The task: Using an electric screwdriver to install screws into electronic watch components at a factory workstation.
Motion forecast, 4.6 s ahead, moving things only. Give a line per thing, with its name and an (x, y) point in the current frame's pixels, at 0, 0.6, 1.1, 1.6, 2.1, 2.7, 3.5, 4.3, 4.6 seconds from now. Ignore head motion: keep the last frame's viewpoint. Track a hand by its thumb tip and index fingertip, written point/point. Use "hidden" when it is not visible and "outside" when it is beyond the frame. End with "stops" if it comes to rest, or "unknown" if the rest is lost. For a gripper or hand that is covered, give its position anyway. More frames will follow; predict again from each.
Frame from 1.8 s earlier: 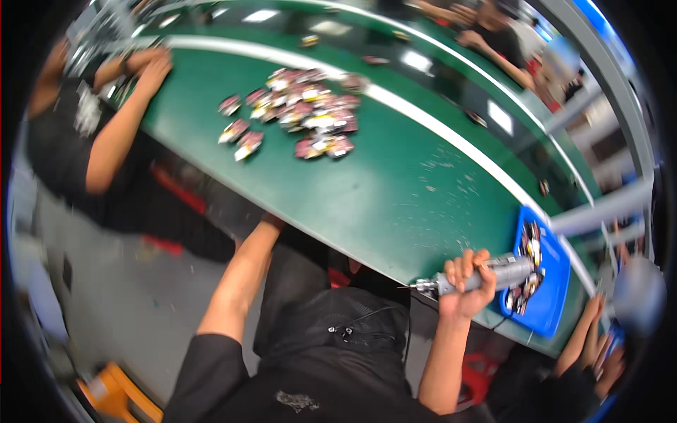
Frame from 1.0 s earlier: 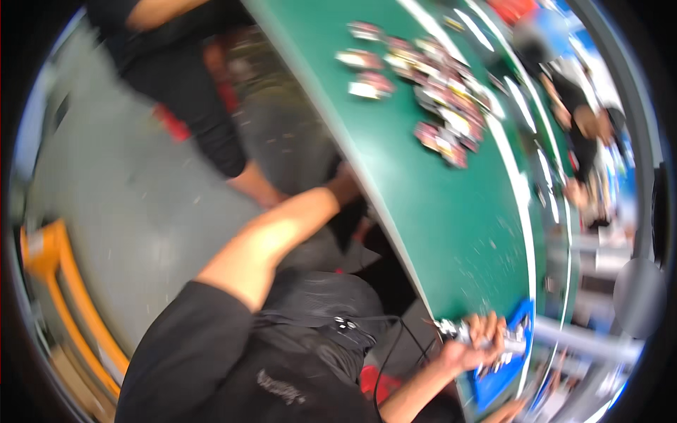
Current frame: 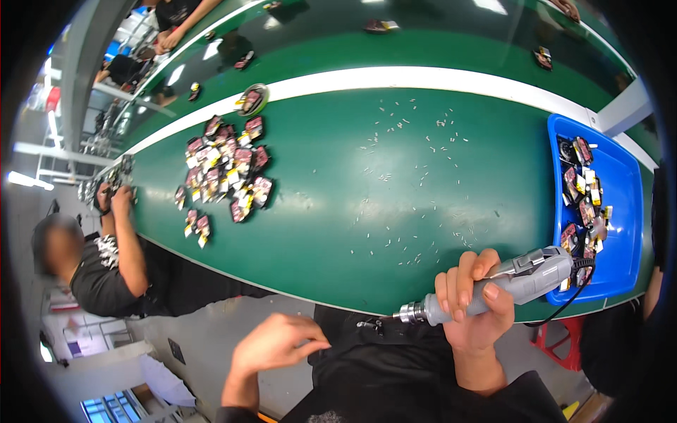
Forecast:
grey electric screwdriver: (497, 288) (507, 287) (506, 297) (454, 315) (452, 316) (501, 310) (511, 282) (507, 280) (514, 280)
black watch case with red board and battery: (244, 60) (244, 60) (244, 60) (244, 60) (244, 60) (244, 60) (244, 60) (184, 61) (205, 25)
tiny silver screw: hidden hidden hidden (351, 315) (351, 310) (376, 316) hidden hidden hidden
left hand: (318, 338)/(322, 333) (306, 178)/(310, 166) (335, 251)/(334, 253) (342, 315)/(353, 315) (355, 306)/(354, 310) (369, 305)/(369, 313) (169, 124)/(162, 119) (212, 80)/(212, 72) (243, 55)/(241, 48)
right hand: (494, 289)/(479, 282) (492, 293)/(484, 289) (511, 290)/(502, 285) (509, 319)/(513, 302) (495, 322)/(501, 305) (506, 304)/(494, 300) (544, 271)/(530, 260) (537, 275)/(524, 273) (535, 278)/(523, 274)

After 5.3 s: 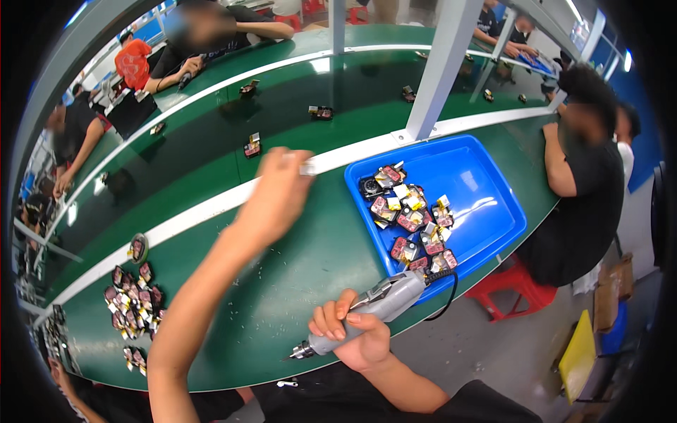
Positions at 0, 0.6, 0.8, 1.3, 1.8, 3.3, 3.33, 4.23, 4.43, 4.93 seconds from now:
grey electric screwdriver: (362, 314) (359, 317) (362, 315) (362, 313) (354, 319) (265, 386) (263, 386) (241, 348) (236, 345) (213, 347)
black watch case with red board and battery: (252, 145) (242, 145) (242, 147) (239, 154) (230, 156) (231, 361) (233, 362) (245, 367) stops
tiny silver screw: hidden hidden hidden hidden (276, 360) hidden hidden (225, 363) (224, 361) hidden
left hand: (301, 180)/(304, 161) (247, 154)/(236, 145) (242, 157)/(234, 145) (238, 162)/(239, 147) (233, 165)/(237, 150) (237, 371)/(229, 358) (237, 371)/(230, 357) (250, 386)/(236, 363) stops
right hand: (355, 317)/(346, 319) (357, 322)/(349, 319) (347, 322)/(340, 320) (349, 321)/(341, 321) (356, 316)/(350, 315) (264, 391)/(258, 384) (261, 394)/(256, 386) (224, 347)/(239, 345) (220, 343)/(232, 342) (201, 347)/(219, 347)

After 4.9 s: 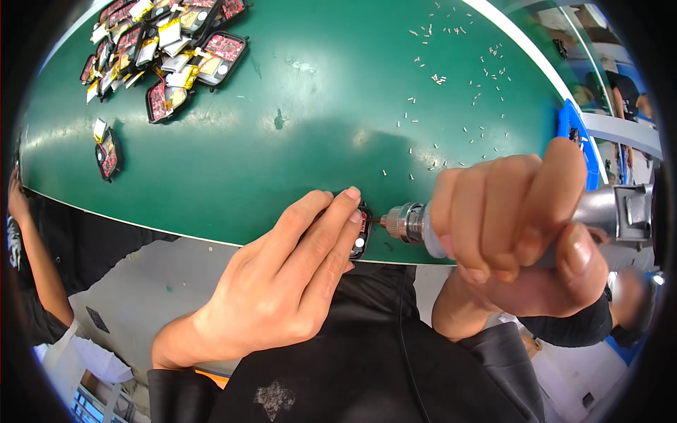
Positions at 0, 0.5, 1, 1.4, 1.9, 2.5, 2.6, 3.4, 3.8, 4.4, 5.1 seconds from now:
grey electric screwdriver: (524, 222) (583, 232) (575, 249) (542, 244) (538, 243) (589, 295) (596, 303) (570, 281) (568, 282) (563, 287) (541, 247)
black watch case with red board and battery: (359, 231) (357, 224) (91, 142) (79, 118) stops
left hand: (330, 255)/(345, 211) (329, 255)/(343, 218) (85, 160)/(70, 130) (276, 59)/(301, 4) (371, 54)/(386, 35) (384, 82)/(384, 76) (390, 95)/(389, 91) (423, 255)/(424, 254) (418, 245)/(414, 249) (428, 268)/(429, 264) (449, 203)/(475, 165)
right hand: (579, 240)/(543, 233) (523, 262)/(485, 241) (592, 247)/(586, 239) (555, 239)/(551, 235) (540, 238)/(533, 234) (592, 290)/(590, 285) (600, 299)/(598, 294) (576, 270)/(569, 274) (572, 267)/(569, 268) (568, 274)/(562, 273) (558, 241)/(555, 238)

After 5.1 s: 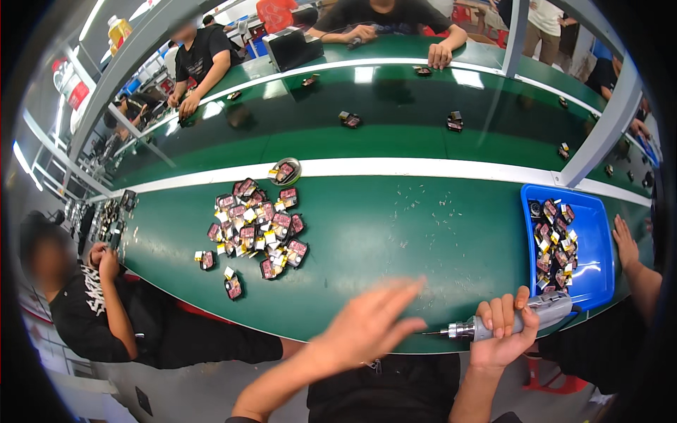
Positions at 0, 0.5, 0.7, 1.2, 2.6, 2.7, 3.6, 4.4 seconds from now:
grey electric screwdriver: (511, 318) (507, 320) (508, 320) (508, 318) (422, 364) (422, 363) (431, 319) (398, 316)
black watch case with red board and battery: (350, 119) (344, 122) (336, 121) (324, 126) (384, 338) stops
tiny silver screw: (421, 333) (425, 337) (427, 336) (426, 334) hidden hidden (377, 329) hidden
left hand: (412, 312)/(415, 287) (330, 133)/(350, 110) (328, 132)/(341, 114) (325, 133)/(326, 117) (368, 348)/(373, 333) (367, 351)/(372, 333) (367, 357)/(371, 336) (362, 357)/(373, 337)
right hand: (528, 306)/(522, 305) (515, 313)/(508, 314) (512, 315)/(505, 316) (511, 313)/(505, 315) (406, 366)/(401, 360) (408, 364)/(402, 358) (454, 308)/(451, 309) (407, 310)/(405, 318)

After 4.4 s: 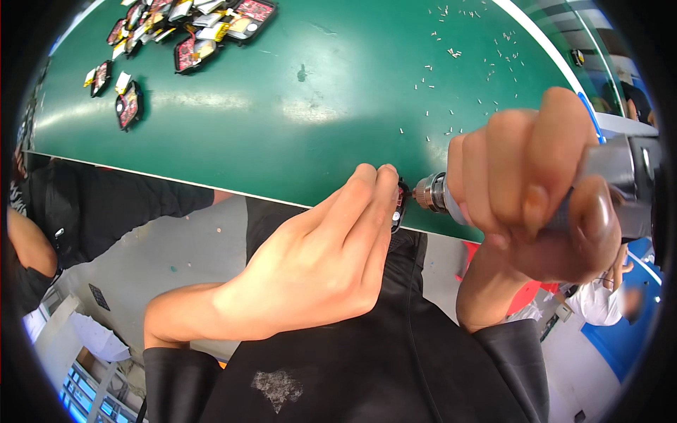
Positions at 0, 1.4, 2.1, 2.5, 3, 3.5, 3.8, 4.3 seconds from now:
grey electric screwdriver: (545, 192) (538, 214) (543, 214) (552, 235) (550, 251) (539, 227) (542, 209) (547, 209)
black watch case with red board and battery: (398, 205) (142, 58) stops
tiny silver screw: hidden hidden hidden (381, 210) (402, 243) (417, 218) (426, 207) hidden
left hand: (346, 230)/(373, 197) (392, 71)/(420, 59) (330, 114)/(346, 110) (365, 204)/(371, 203) (395, 235)/(398, 237) (409, 200)/(409, 185) outside outside
right hand: (613, 201)/(552, 201) (555, 216)/(540, 190) (549, 216)/(536, 196) (598, 239)/(599, 222) (604, 259)/(597, 237) (581, 223)/(578, 221) (557, 208)/(546, 205) (547, 215)/(529, 214)

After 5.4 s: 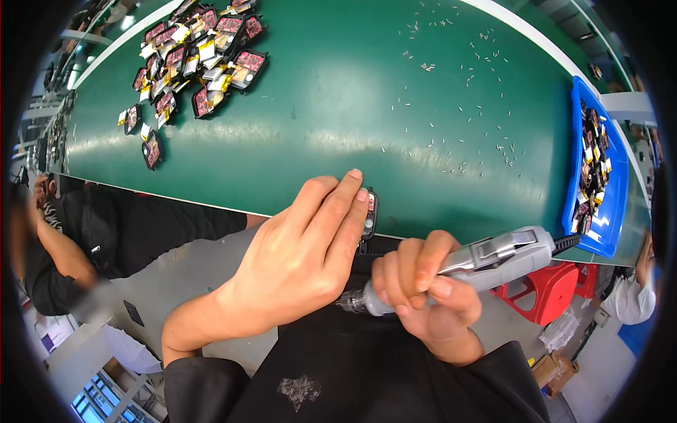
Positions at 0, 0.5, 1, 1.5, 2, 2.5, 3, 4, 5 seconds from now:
grey electric screwdriver: (455, 273) (443, 264) (513, 230) (489, 199) (457, 200) (518, 210) (545, 203) (555, 227) (535, 267)
black watch case with red board and battery: (367, 215) (374, 214) (374, 221) (374, 219) (374, 220) (369, 231) (287, 193) (169, 139) (169, 139)
tiny silver screw: hidden hidden (384, 226) (374, 210) hidden hidden hidden hidden hidden
left hand: (336, 229)/(352, 194) (347, 237)/(361, 207) (343, 246)/(357, 217) (346, 234)/(356, 216) (353, 235)/(357, 215) (344, 246)/(357, 216) (222, 146)/(211, 93) (365, 171)/(366, 172) (382, 277)/(388, 280)
right hand: (444, 284)/(430, 278) (411, 268)/(397, 259) (601, 233)/(575, 230) (581, 183)/(547, 185) (539, 206)/(496, 209) (556, 215)/(519, 202) (588, 196)/(555, 135) (584, 219)/(572, 204) (603, 263)/(592, 250)

